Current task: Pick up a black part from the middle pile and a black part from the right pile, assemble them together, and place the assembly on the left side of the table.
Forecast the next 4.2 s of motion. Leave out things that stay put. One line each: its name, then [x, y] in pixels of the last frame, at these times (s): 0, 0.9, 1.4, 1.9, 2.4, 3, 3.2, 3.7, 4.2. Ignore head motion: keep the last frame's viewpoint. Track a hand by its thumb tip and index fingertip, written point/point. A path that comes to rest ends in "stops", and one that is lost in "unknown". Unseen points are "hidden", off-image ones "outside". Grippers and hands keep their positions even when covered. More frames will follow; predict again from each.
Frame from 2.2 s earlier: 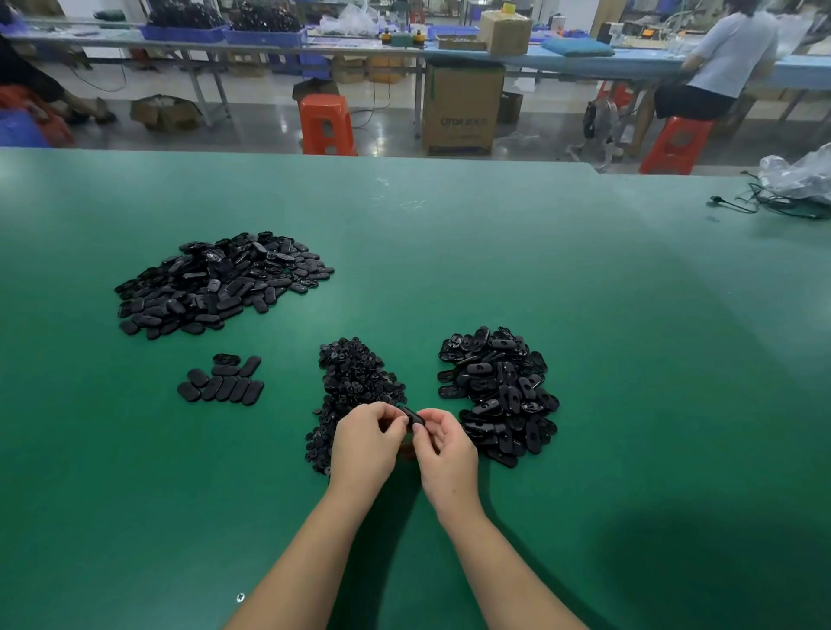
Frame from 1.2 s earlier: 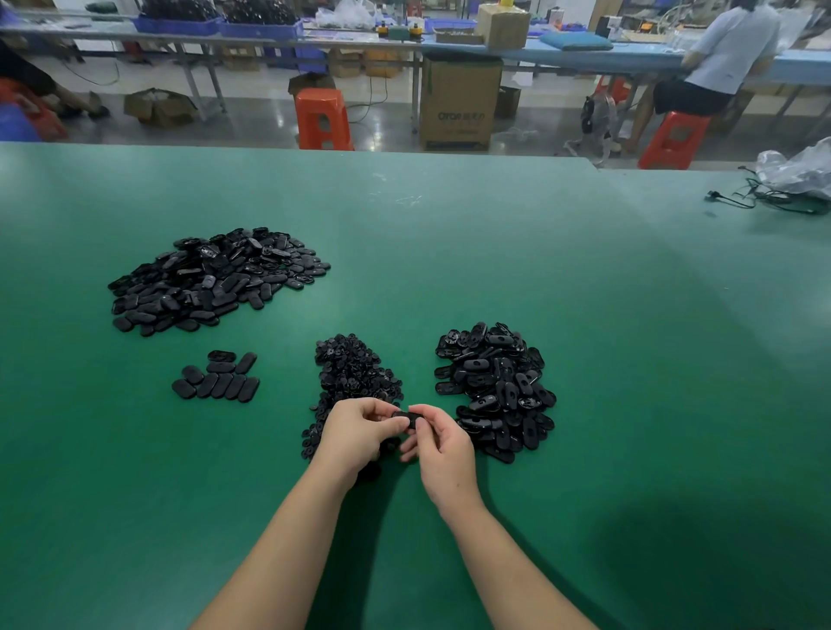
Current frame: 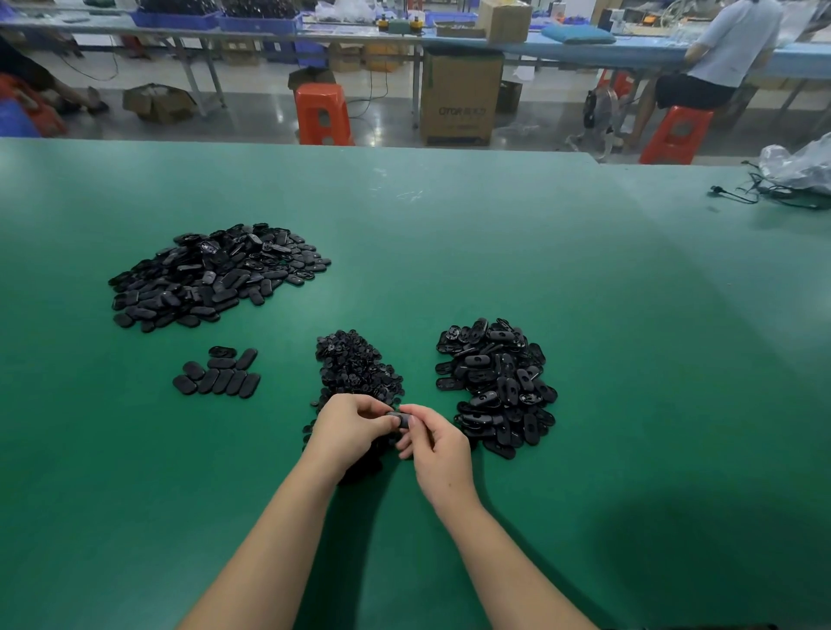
black oval plastic shell: [400, 420] [406, 416] [408, 415] [412, 415] [412, 414] [416, 413] [417, 414] [291, 386] [266, 383]
left hand: [397, 420]/[394, 418] [395, 410]/[402, 413] [405, 415]/[403, 407] [402, 418]/[406, 417] [401, 417]/[402, 419] [401, 416]/[411, 410] [402, 415]/[410, 399] [291, 391]/[282, 388] [264, 396]/[261, 384]
right hand: [414, 419]/[398, 412] [414, 419]/[404, 406] [419, 417]/[407, 411] [413, 418]/[408, 412] [415, 419]/[406, 411] [417, 415]/[415, 413] [418, 414]/[416, 414] [420, 411]/[413, 407] [416, 415]/[407, 412]

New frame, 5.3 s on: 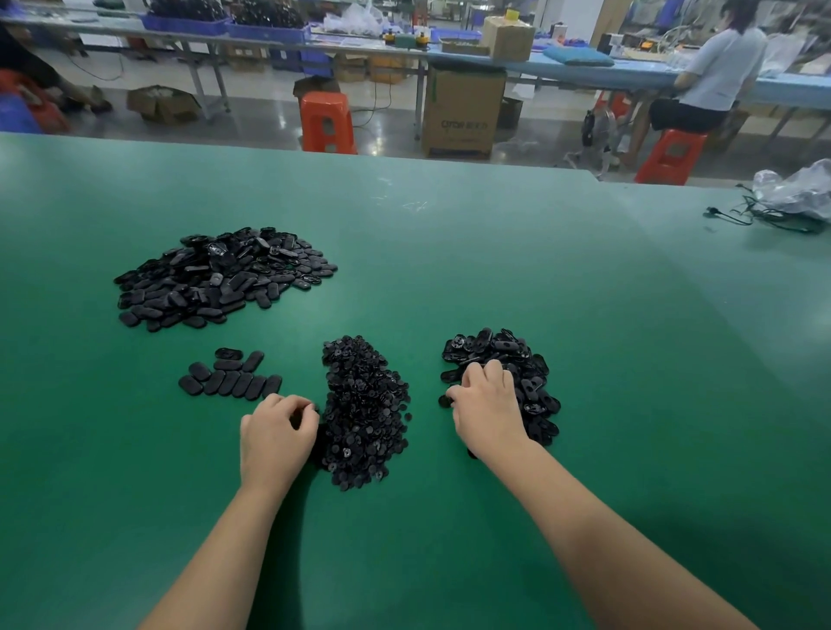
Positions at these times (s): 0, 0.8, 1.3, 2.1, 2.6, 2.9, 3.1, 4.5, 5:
black oval plastic shell: [447, 400] [445, 398] [443, 381] [425, 420] [435, 423] [445, 417] [443, 419] [436, 405] [434, 408]
left hand: [305, 408]/[313, 413] [312, 408]/[313, 408] [311, 409]/[313, 412] [305, 413]/[309, 408] [366, 409]/[374, 402] [409, 407]/[419, 405] [409, 409]/[419, 401] [418, 410]/[417, 405] [419, 414]/[422, 410]
right hand: [464, 401]/[454, 396] [447, 395]/[446, 383] [453, 373]/[445, 378] [423, 427]/[426, 412] [430, 422]/[435, 420] [447, 419]/[433, 402] [441, 419]/[433, 410] [448, 415]/[443, 412] [446, 415]/[434, 407]

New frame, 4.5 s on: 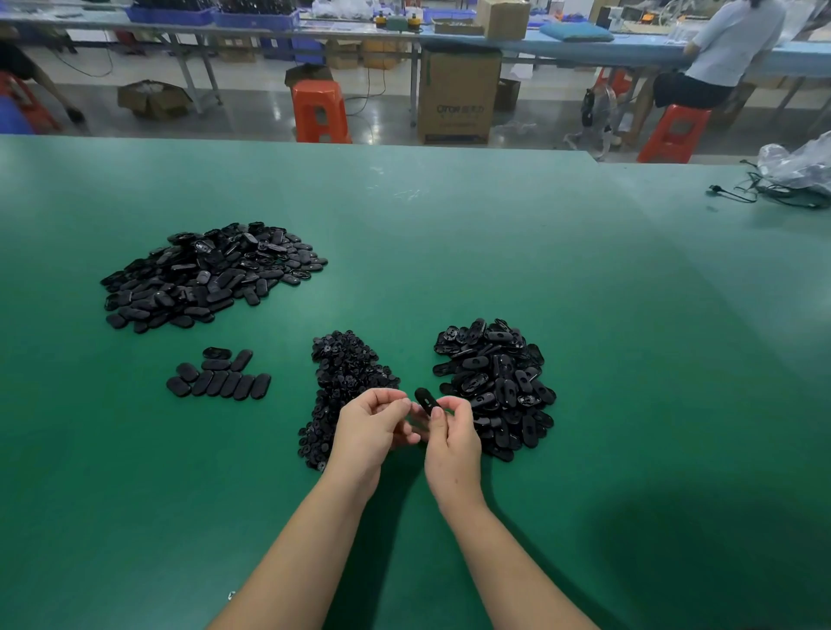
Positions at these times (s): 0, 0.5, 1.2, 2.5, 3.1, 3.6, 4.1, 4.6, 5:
left hand: [407, 406]/[406, 401] [408, 409]/[412, 405] [416, 403]/[420, 404] [416, 412]/[419, 418] [421, 411]/[427, 417] [419, 417]/[424, 418] [419, 415]/[420, 419] [418, 413]/[422, 418] [404, 406]/[404, 390]
right hand: [439, 410]/[434, 407] [437, 410]/[425, 402] [432, 410]/[421, 404] [429, 413]/[417, 411] [431, 409]/[425, 408] [428, 411]/[421, 411] [428, 413]/[418, 409] [430, 411]/[423, 411] [433, 404]/[429, 395]

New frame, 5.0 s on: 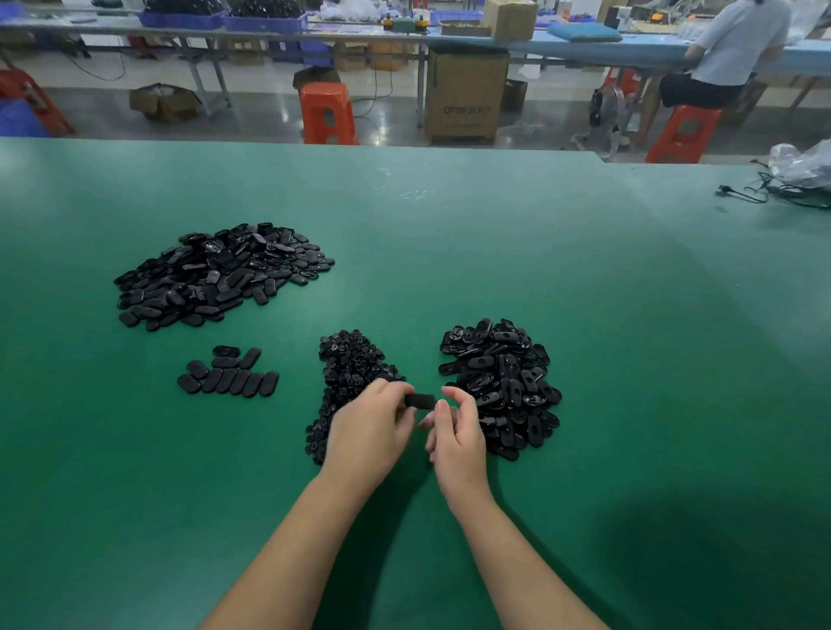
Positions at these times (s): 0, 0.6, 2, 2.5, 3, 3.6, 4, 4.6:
black oval plastic shell: [419, 401] [291, 388] [270, 382] stops
black oval plastic shell: hidden hidden hidden [440, 392] [424, 418] stops
left hand: [410, 405]/[410, 388] [289, 401]/[282, 395] [304, 401]/[313, 401] [306, 409]/[324, 398] [306, 407]/[317, 396] [297, 406]/[302, 403] [304, 405]/[307, 401] [345, 404]/[349, 396]
right hand: [439, 403]/[434, 394] [425, 409]/[420, 407] [477, 405]/[478, 402] [449, 388]/[438, 394] [426, 422]/[422, 412] [428, 421]/[420, 414] [431, 420]/[421, 415] [423, 422]/[425, 424]

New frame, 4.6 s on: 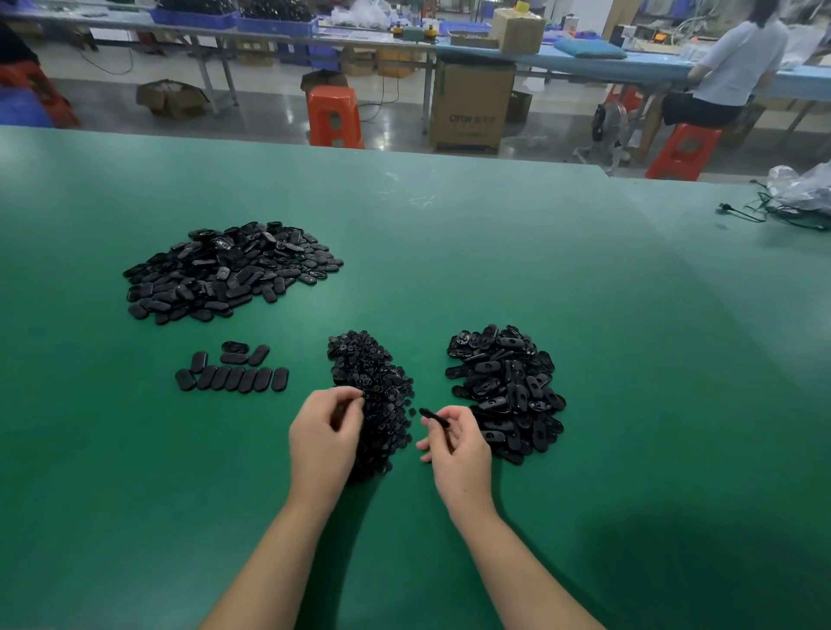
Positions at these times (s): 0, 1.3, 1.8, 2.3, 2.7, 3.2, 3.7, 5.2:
left hand: [355, 403]/[361, 395] [410, 403]/[411, 399] [419, 416]/[422, 414] [426, 411]/[430, 415] [434, 410]/[429, 410] [429, 419]/[427, 420] stops
right hand: [431, 423]/[433, 425] [437, 419]/[445, 419] [446, 417]/[436, 414] [447, 417]/[439, 417] [451, 418]/[440, 418] [438, 420]/[430, 410] stops

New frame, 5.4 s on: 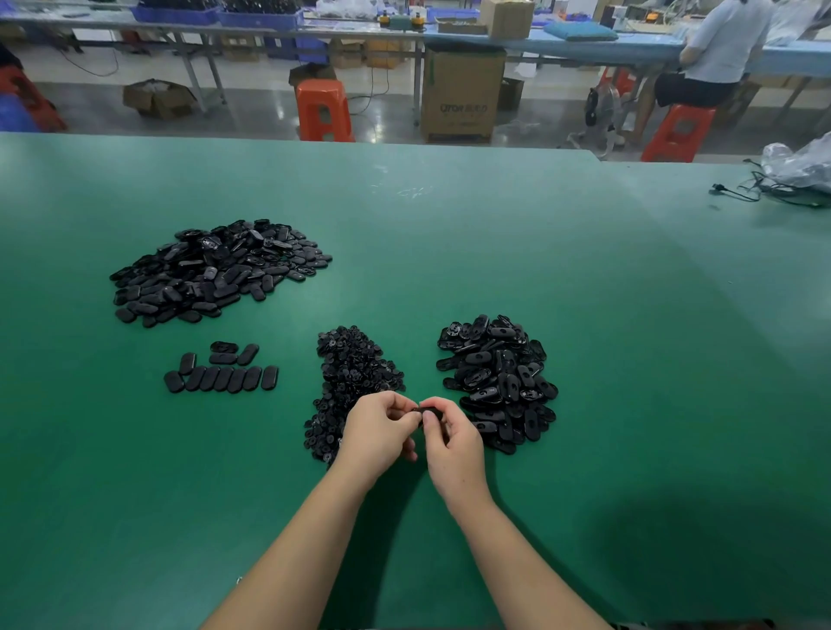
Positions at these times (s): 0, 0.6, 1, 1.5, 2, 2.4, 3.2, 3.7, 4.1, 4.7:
black oval plastic shell: [428, 412] [428, 411] [390, 386] [295, 379] [273, 374] stops
black oval plastic shell: hidden hidden hidden hidden hidden hidden hidden [452, 359] [425, 401] [427, 401]
left hand: [414, 415]/[415, 417] [413, 414]/[421, 416] [382, 392]/[382, 377] [297, 382]/[281, 377] [275, 388]/[271, 374] [295, 409]/[311, 395] [316, 401]/[318, 403] [291, 394]/[300, 398] [294, 398]/[302, 394] [334, 388]/[343, 378]
right hand: [427, 415]/[418, 409] [429, 414]/[421, 407] [436, 410]/[433, 394] [428, 413]/[419, 406] [425, 416]/[416, 411] [422, 420]/[412, 416] [483, 374]/[479, 368] [449, 370]/[448, 345] [424, 406]/[432, 393] [430, 403]/[431, 409]

